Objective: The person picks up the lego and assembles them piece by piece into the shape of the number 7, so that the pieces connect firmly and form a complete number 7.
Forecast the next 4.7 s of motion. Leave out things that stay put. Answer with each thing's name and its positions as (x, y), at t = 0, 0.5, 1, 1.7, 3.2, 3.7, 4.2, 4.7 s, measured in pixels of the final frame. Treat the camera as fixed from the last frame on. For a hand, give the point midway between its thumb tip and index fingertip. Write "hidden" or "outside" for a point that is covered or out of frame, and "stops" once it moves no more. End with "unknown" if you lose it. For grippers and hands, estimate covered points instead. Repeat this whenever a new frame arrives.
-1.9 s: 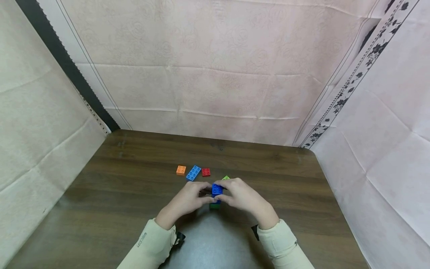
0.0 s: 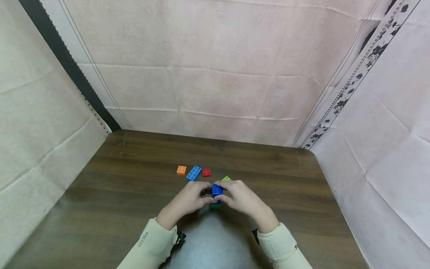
left hand: (214, 195) (215, 196) (214, 195) (215, 196) (205, 172) (204, 171) (206, 171) (207, 181)

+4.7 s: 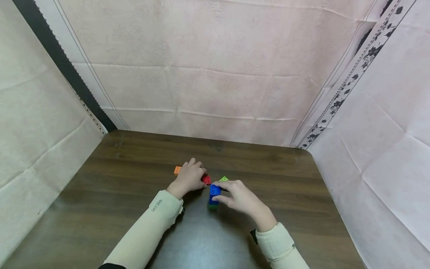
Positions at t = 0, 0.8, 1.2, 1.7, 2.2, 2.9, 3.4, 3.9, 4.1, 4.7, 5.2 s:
red square lego brick: (207, 180) (205, 178) (203, 181) (204, 190) (206, 190) (205, 190) (205, 189) (202, 190) (197, 196) hidden hidden
left hand: (205, 181) (206, 179) (204, 184) (207, 193) (209, 193) (210, 193) (209, 192) (206, 193) (200, 198) (214, 187) (216, 184)

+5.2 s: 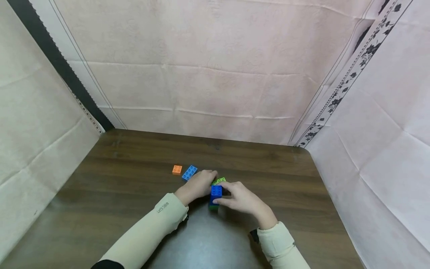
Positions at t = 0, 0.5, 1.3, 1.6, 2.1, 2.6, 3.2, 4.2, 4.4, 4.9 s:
lime green long lego brick: (219, 181) (211, 178) (212, 184) stops
left hand: (215, 183) (206, 180) (215, 186) (215, 185) (215, 186) (216, 186) (209, 181) (194, 194) stops

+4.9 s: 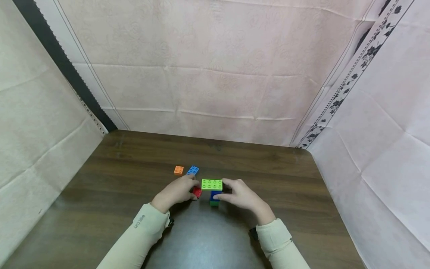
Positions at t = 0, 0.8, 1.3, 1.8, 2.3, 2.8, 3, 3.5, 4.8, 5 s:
red square lego brick: (197, 192) (197, 188) (197, 185) stops
left hand: (197, 194) (200, 190) (201, 187) stops
right hand: (213, 193) (213, 193) (213, 193) (213, 193) (213, 193) (213, 192) (213, 192) (212, 192) (194, 170) (191, 174)

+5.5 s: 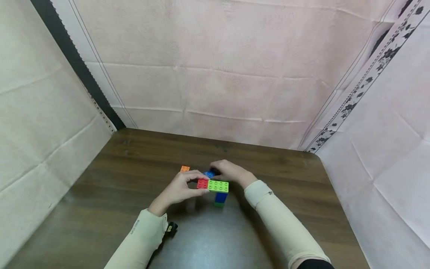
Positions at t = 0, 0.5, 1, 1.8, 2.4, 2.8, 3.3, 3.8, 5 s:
left hand: (207, 187) (207, 187) (207, 187) (207, 187) (207, 187) (207, 187) (208, 186) (208, 185) (205, 178)
right hand: (208, 176) (214, 175) (219, 173) (217, 177) (213, 183) (213, 184) (213, 186) (212, 186) (218, 188)

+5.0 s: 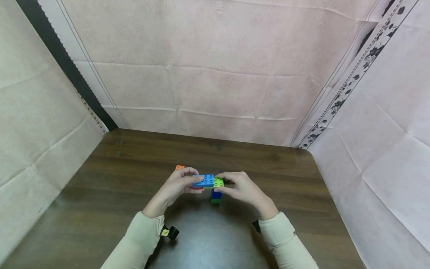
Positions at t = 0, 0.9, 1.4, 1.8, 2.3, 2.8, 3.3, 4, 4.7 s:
left hand: (200, 177) (207, 176) (207, 177) (208, 180) (209, 181) (208, 182) (207, 182) (181, 168) (181, 171)

